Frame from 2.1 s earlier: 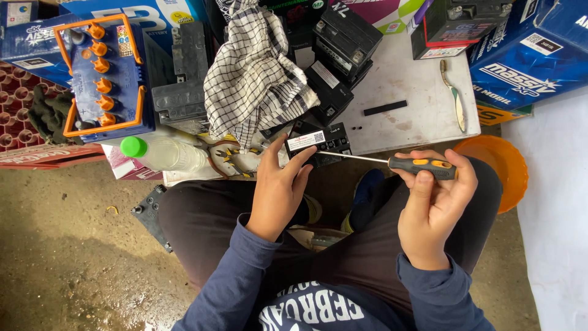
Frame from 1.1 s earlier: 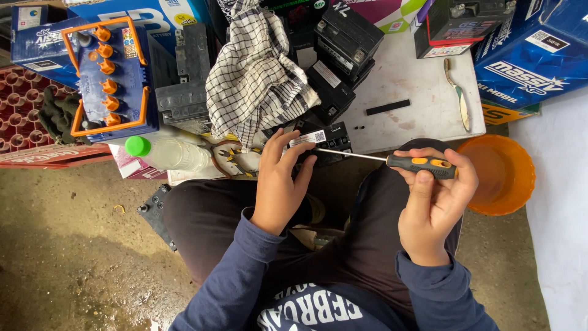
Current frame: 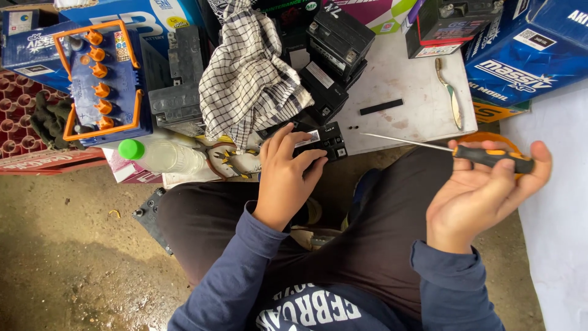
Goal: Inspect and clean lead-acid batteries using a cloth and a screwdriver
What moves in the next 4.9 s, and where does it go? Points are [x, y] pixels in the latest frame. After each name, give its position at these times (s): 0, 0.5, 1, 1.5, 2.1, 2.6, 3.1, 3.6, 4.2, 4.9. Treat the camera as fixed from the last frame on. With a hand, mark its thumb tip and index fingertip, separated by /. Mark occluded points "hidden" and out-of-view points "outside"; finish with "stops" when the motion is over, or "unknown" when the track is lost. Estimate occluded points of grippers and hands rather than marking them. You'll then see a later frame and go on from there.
black and orange screwdriver: [467, 153] [422, 170] [365, 170] [363, 124] [356, 118] [356, 117] [416, 114] [400, 172] [392, 161] [422, 142]
tiny black cell cap: hidden hidden [341, 148] hidden hidden hidden [349, 121] stops
left hand: [321, 162]/[321, 153] [337, 157]/[337, 148] [340, 155]/[342, 146] [310, 165]/[289, 128] [310, 166]/[288, 128] [310, 165]/[287, 127] [311, 165]/[288, 127] [311, 168]/[290, 131] stops
right hand: [504, 164]/[543, 142] [385, 157]/[407, 151] [344, 149]/[344, 146] [357, 125]/[355, 118] [354, 125]/[356, 113] [354, 125]/[357, 112] [397, 112]/[404, 96] [407, 178]/[433, 159] [395, 159]/[418, 151] [457, 134]/[463, 128]

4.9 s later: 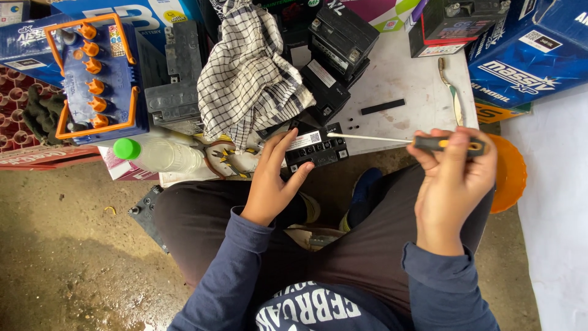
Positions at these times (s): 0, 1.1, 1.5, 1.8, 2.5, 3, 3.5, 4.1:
black and orange screwdriver: [424, 143] [490, 145] [417, 167] [398, 165] [387, 161] [412, 154] [405, 162] [408, 160]
left hand: [311, 166]/[294, 132] [311, 169]/[294, 133] [311, 170]/[294, 133] [311, 169]/[293, 132] [311, 173]/[323, 145] stops
right hand: [461, 136]/[466, 129] [541, 149]/[551, 134] [436, 165]/[462, 150] [403, 164]/[433, 146] [382, 156]/[413, 145] [435, 146]/[454, 139] [420, 153]/[447, 144] [429, 155]/[451, 147]

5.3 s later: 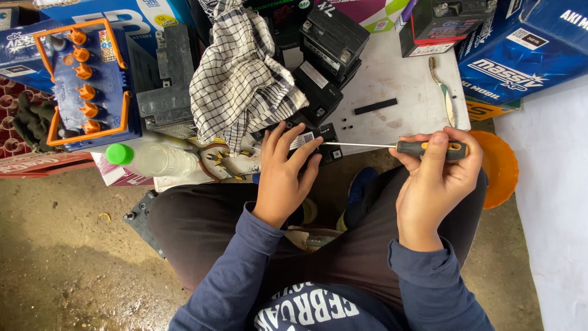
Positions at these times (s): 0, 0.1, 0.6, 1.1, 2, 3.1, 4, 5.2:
black and orange screwdriver: [409, 147] [409, 147] [409, 143] [472, 142] [375, 128] [422, 131] [395, 167] [415, 159]
left hand: [318, 158]/[319, 139] [318, 156]/[319, 138] [315, 148]/[314, 140] [313, 149]/[310, 140] [320, 133]/[315, 113] [330, 171]/[301, 125] [328, 166]/[314, 133] [326, 163]/[330, 140]
right hand: [438, 137]/[449, 130] [439, 137]/[449, 130] [443, 131]/[450, 123] [503, 120]/[525, 104] [363, 112]/[361, 110] [416, 115]/[418, 107] [381, 151]/[405, 161] [440, 139]/[440, 155]

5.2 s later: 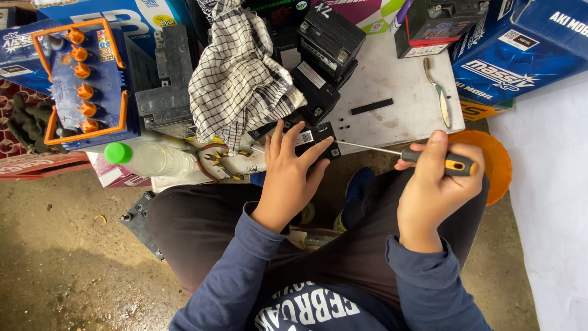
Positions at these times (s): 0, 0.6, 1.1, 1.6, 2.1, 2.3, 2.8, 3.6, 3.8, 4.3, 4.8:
black and orange screwdriver: [413, 156] [420, 156] [418, 159] [418, 161] [416, 159] [417, 159] [417, 160] [418, 130] [422, 139] [422, 143] [414, 153]
right hand: [438, 136]/[438, 152] [446, 135]/[450, 151] [446, 140]/[446, 152] [443, 144]/[446, 158] [436, 141]/[441, 155] [442, 139]/[443, 156] [438, 141]/[443, 156] [439, 98]/[441, 117] [452, 111]/[449, 126] [457, 121]/[450, 135] [435, 130]/[442, 146]

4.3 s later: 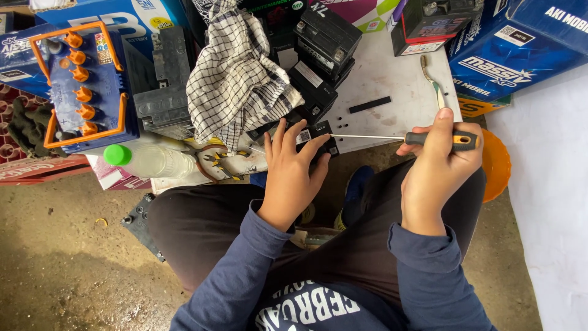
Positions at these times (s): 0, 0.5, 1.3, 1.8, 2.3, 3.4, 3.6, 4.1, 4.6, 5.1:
black and orange screwdriver: [415, 138] [407, 148] [407, 147] [408, 150] [404, 141] [409, 138] [410, 140] [405, 141] [412, 142] [453, 136]
left hand: [326, 158]/[326, 135] [325, 158]/[325, 136] [325, 154]/[325, 138] [327, 154]/[327, 138] [326, 153]/[324, 139] [324, 150]/[323, 138] [322, 149]/[321, 138] [327, 150]/[326, 138] [327, 145]/[324, 138] [350, 143]/[347, 134]
right hand: [448, 115]/[443, 130] [427, 124]/[434, 141] [434, 125]/[433, 141] [432, 128]/[436, 146] [426, 113]/[423, 133] [440, 110]/[431, 127] [438, 113]/[432, 133] [429, 113]/[424, 133] [447, 114]/[437, 130] [504, 116]/[487, 126]

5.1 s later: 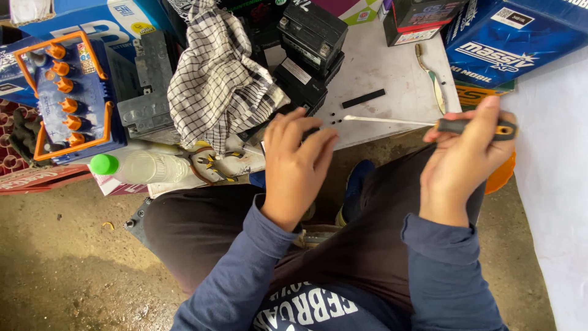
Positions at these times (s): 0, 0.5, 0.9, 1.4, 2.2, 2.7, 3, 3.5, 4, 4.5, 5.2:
black and orange screwdriver: [446, 125] [447, 113] [420, 90] [386, 88] [385, 93] stops
small black battery with white QR label: [296, 142] [296, 142] [296, 142] [296, 142] [296, 142] [296, 142] [284, 148] [279, 148] [320, 151] [519, 188] [512, 174]
tiny black cell cap: [443, 84] [443, 84] [443, 84] [443, 84] [437, 81] [365, 109] [348, 121] [344, 125] stops
left hand: [335, 138]/[331, 128] [368, 139]/[369, 138] [356, 121]/[349, 128] [351, 126]/[350, 117] [362, 167]/[373, 152] [294, 186]/[260, 171] [289, 178]/[242, 132] [291, 173]/[254, 141] [329, 183]/[292, 140] [535, 236]/[514, 168] [506, 164]/[488, 129]
right hand: [495, 102]/[478, 114] [467, 108]/[474, 108] [421, 95]/[449, 81] [390, 97]/[400, 84] [440, 82]/[440, 81] [369, 114]/[368, 109] [355, 124]/[350, 120] [364, 124]/[356, 99] [358, 173]/[382, 115] [497, 220]/[504, 180] [503, 181]/[539, 171]

